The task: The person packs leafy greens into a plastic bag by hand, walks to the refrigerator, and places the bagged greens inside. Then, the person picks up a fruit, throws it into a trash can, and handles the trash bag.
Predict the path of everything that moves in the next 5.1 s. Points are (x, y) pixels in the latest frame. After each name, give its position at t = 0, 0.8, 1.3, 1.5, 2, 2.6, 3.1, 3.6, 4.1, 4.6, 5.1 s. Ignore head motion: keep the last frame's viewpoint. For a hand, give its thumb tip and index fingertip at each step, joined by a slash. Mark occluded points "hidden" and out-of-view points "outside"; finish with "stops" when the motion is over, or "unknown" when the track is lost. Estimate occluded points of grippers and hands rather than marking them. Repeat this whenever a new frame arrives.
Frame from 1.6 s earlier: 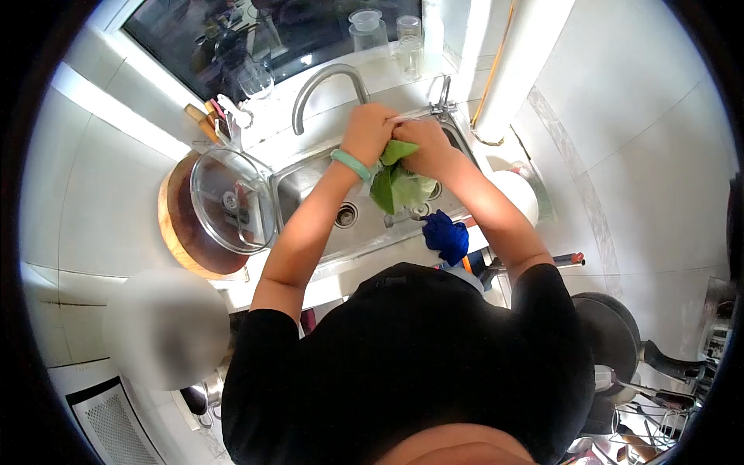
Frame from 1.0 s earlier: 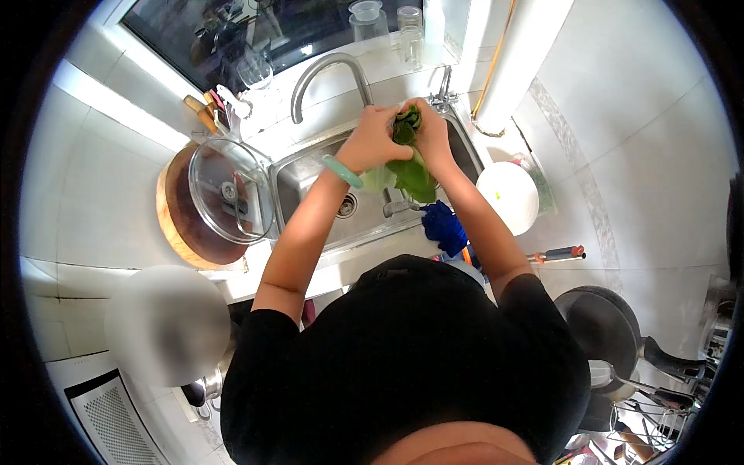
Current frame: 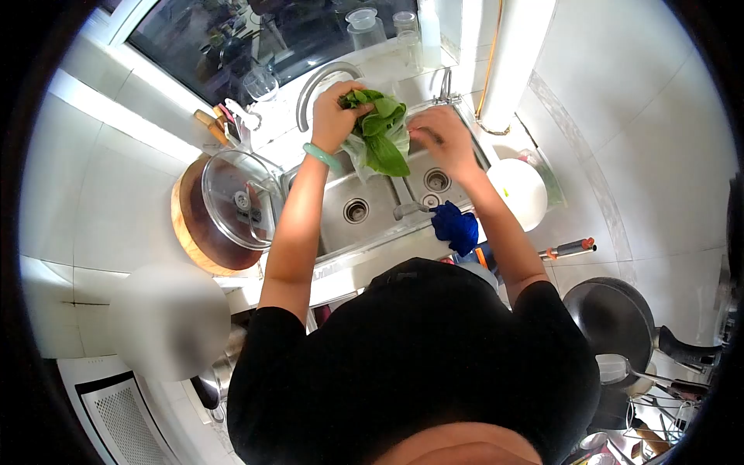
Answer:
leafy greens: (379, 130) (391, 156) (379, 163) (373, 170) (372, 160) (376, 151) (380, 146) (382, 161) (389, 152) (392, 165) (388, 184)
clear plastic bag: (364, 157) (396, 185) (379, 184) (371, 190) (371, 180) (377, 166) (374, 159) (375, 171) (394, 166) (403, 171) (395, 194)
left hand: (368, 107)/(364, 90) (376, 143)/(377, 121) (382, 145)/(376, 133) (375, 153)/(377, 140) (356, 154)/(366, 140) (363, 155)/(374, 146) (367, 145)/(380, 140) (363, 158)/(371, 158) (356, 159)/(383, 137) (350, 164)/(349, 160) (356, 170)/(355, 172)
right hand: (418, 134)/(415, 121) (392, 136)/(399, 142) (397, 157)/(403, 151) (399, 156)/(400, 150) (392, 160)/(394, 153) (416, 144)/(417, 140) (396, 135)/(399, 124) (399, 142)/(409, 138) (420, 121)/(421, 121) (428, 143)/(427, 141) (422, 161)/(419, 162)

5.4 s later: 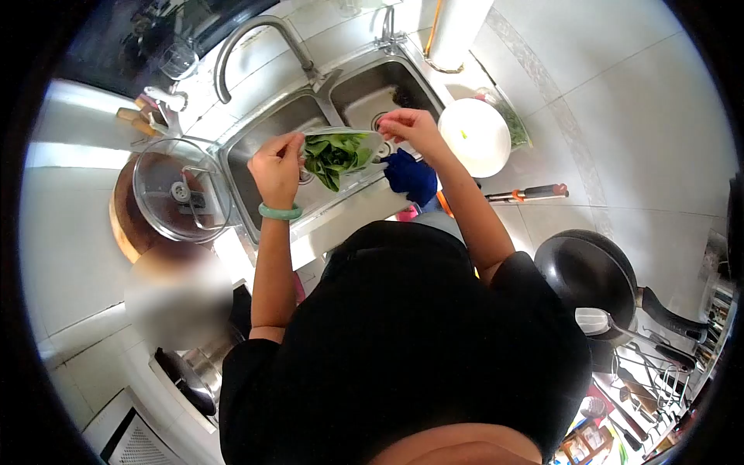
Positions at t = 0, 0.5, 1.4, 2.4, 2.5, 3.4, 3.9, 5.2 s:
leafy greens: (336, 157) (310, 151) (303, 156) (262, 146) (261, 150) (365, 163) (522, 257) (538, 366)
clear plastic bag: (346, 158) (322, 144) (310, 158) (278, 159) (276, 164) (369, 176) (517, 275) (524, 370)
left hand: (300, 136)/(302, 138) (278, 131)/(277, 130) (276, 138)/(275, 132) (225, 143)/(228, 140) (231, 140)/(232, 136) (355, 98)/(358, 106) (524, 170)/(535, 171) (511, 379)/(543, 362)
right hand: (388, 125)/(387, 123) (460, 125)/(464, 121) (322, 137)/(322, 129) (309, 127)/(288, 126) (304, 133)/(281, 135) (389, 167)/(388, 161) (550, 283)/(551, 271) (537, 421)/(561, 415)

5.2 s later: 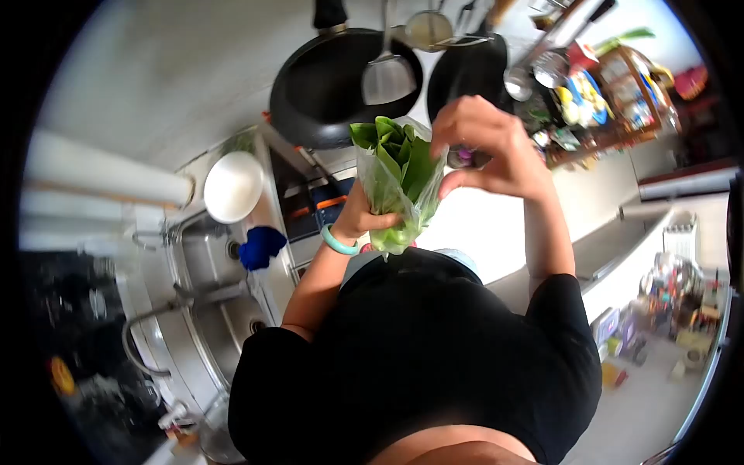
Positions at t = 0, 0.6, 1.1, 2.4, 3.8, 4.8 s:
leafy greens: (398, 174) (499, 215) (562, 248) (635, 333) outside outside
clear plastic bag: (398, 194) (488, 229) (551, 252) (632, 329) outside outside
left hand: (401, 216)/(400, 164) (471, 239)/(501, 204) (541, 254)/(565, 228) (622, 322)/(623, 334) outside outside
right hand: (445, 195)/(444, 152) (575, 202)/(583, 191) (617, 236)/(621, 220) (638, 318)/(638, 339) outside outside

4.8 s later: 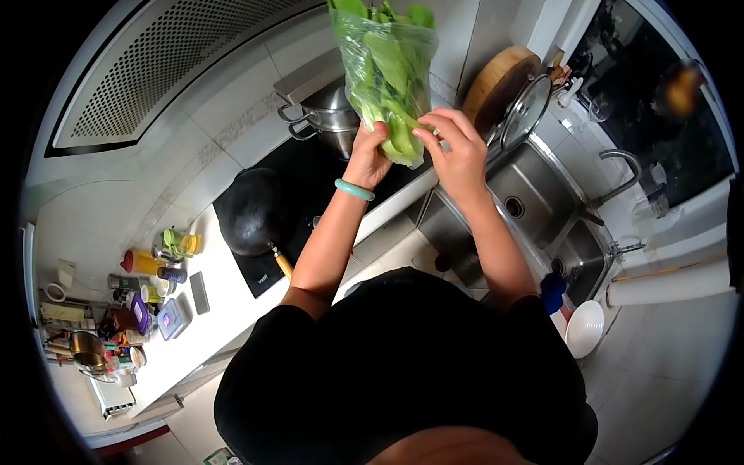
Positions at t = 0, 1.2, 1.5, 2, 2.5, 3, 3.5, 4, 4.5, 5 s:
leafy greens: (386, 72) (381, 158) (393, 198) (401, 229) (416, 243) (425, 253) (426, 255) (428, 260) (426, 246) (439, 209)
clear plastic bag: (387, 84) (385, 171) (399, 207) (404, 229) (417, 239) (425, 251) (427, 252) (429, 256) (425, 249) (439, 213)
left hand: (381, 121)/(388, 100) (320, 166)/(349, 155) (335, 148)/(364, 159) (381, 229)/(375, 230) (392, 225)/(382, 233) (399, 240)/(391, 247) (406, 245)/(395, 249) (412, 253)/(399, 254) (395, 233)/(389, 238) (392, 163)/(388, 182)
right hand: (422, 133)/(427, 122) (416, 149)/(407, 147) (416, 185)/(411, 180) (421, 222)/(434, 216) (453, 243)/(458, 231) (452, 249)/(456, 258) (452, 251)/(455, 261) (454, 254)/(457, 264) (463, 234)/(465, 248) (466, 183)/(472, 200)

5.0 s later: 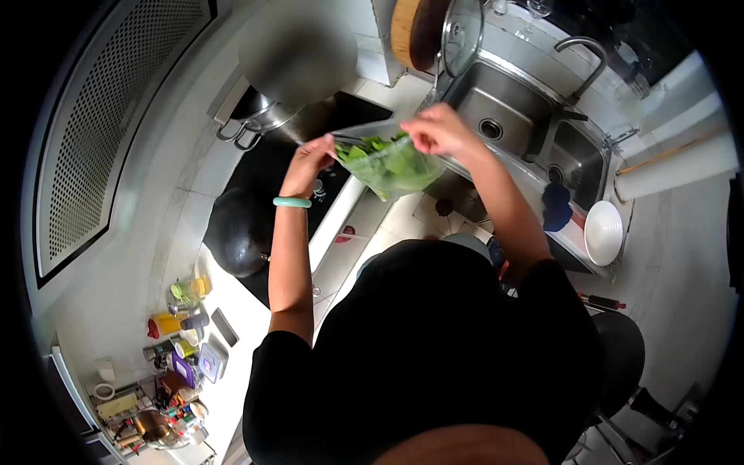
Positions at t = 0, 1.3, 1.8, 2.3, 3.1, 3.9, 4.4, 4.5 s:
leafy greens: (389, 163) (468, 95) (452, 105) (455, 121) (399, 151) (374, 170) (366, 176) (363, 179)
clear plastic bag: (392, 166) (473, 102) (456, 113) (452, 125) (400, 154) (376, 172) (367, 180) (361, 184)
white and orange bowl: (603, 232) (603, 232) (603, 232) (603, 232) (604, 232) (615, 150) (555, 122) (514, 116)
left hand: (328, 137)/(332, 156) (468, 96)/(440, 63) (414, 87)/(442, 77) (446, 126)/(460, 107) (400, 150)/(402, 141) (373, 167)/(371, 160) (378, 178)/(369, 171) (378, 178)/(366, 171)
right hand: (404, 125)/(419, 141) (418, 39)/(427, 62) (548, 50)/(534, 41) (464, 126)/(483, 85) (590, 247)/(580, 248) (606, 179)/(625, 175) (556, 150)/(553, 147) (532, 142)/(528, 140)

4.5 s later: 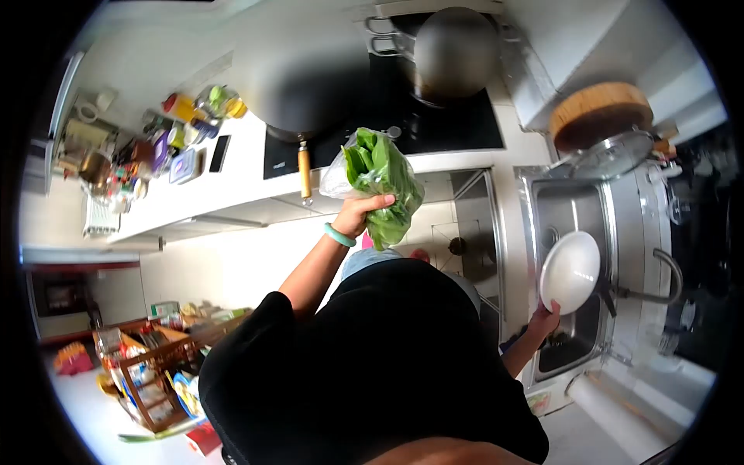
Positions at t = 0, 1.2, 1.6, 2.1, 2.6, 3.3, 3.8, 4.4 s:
leafy greens: (381, 184) (178, 258) (186, 219) (322, 210) (483, 270) (238, 210) (127, 278) (119, 276)
clear plastic bag: (374, 186) (179, 258) (185, 221) (315, 207) (482, 270) (239, 212) (130, 287) (122, 281)
white and orange bowl: (570, 272) (243, 168) (250, 163) hidden hidden (226, 159) stops
zip bag of cilantro: (539, 403) (539, 403) (539, 403) (539, 403) (525, 419) (322, 225) (110, 297) (102, 270)
left hand: (390, 198)/(393, 179) (178, 258)/(179, 252) (183, 230)/(187, 227) (305, 244)/(347, 215) (461, 292)/(495, 270) (225, 208)/(244, 184) (136, 279)/(138, 268) (121, 271)/(124, 264)
right hand: (556, 303)/(556, 297) (254, 182)/(258, 185) (250, 190)/(253, 194) (498, 338)/(501, 340) (507, 408)/(516, 421) (359, 255)/(365, 245) (134, 269)/(128, 279) (123, 272)/(113, 263)

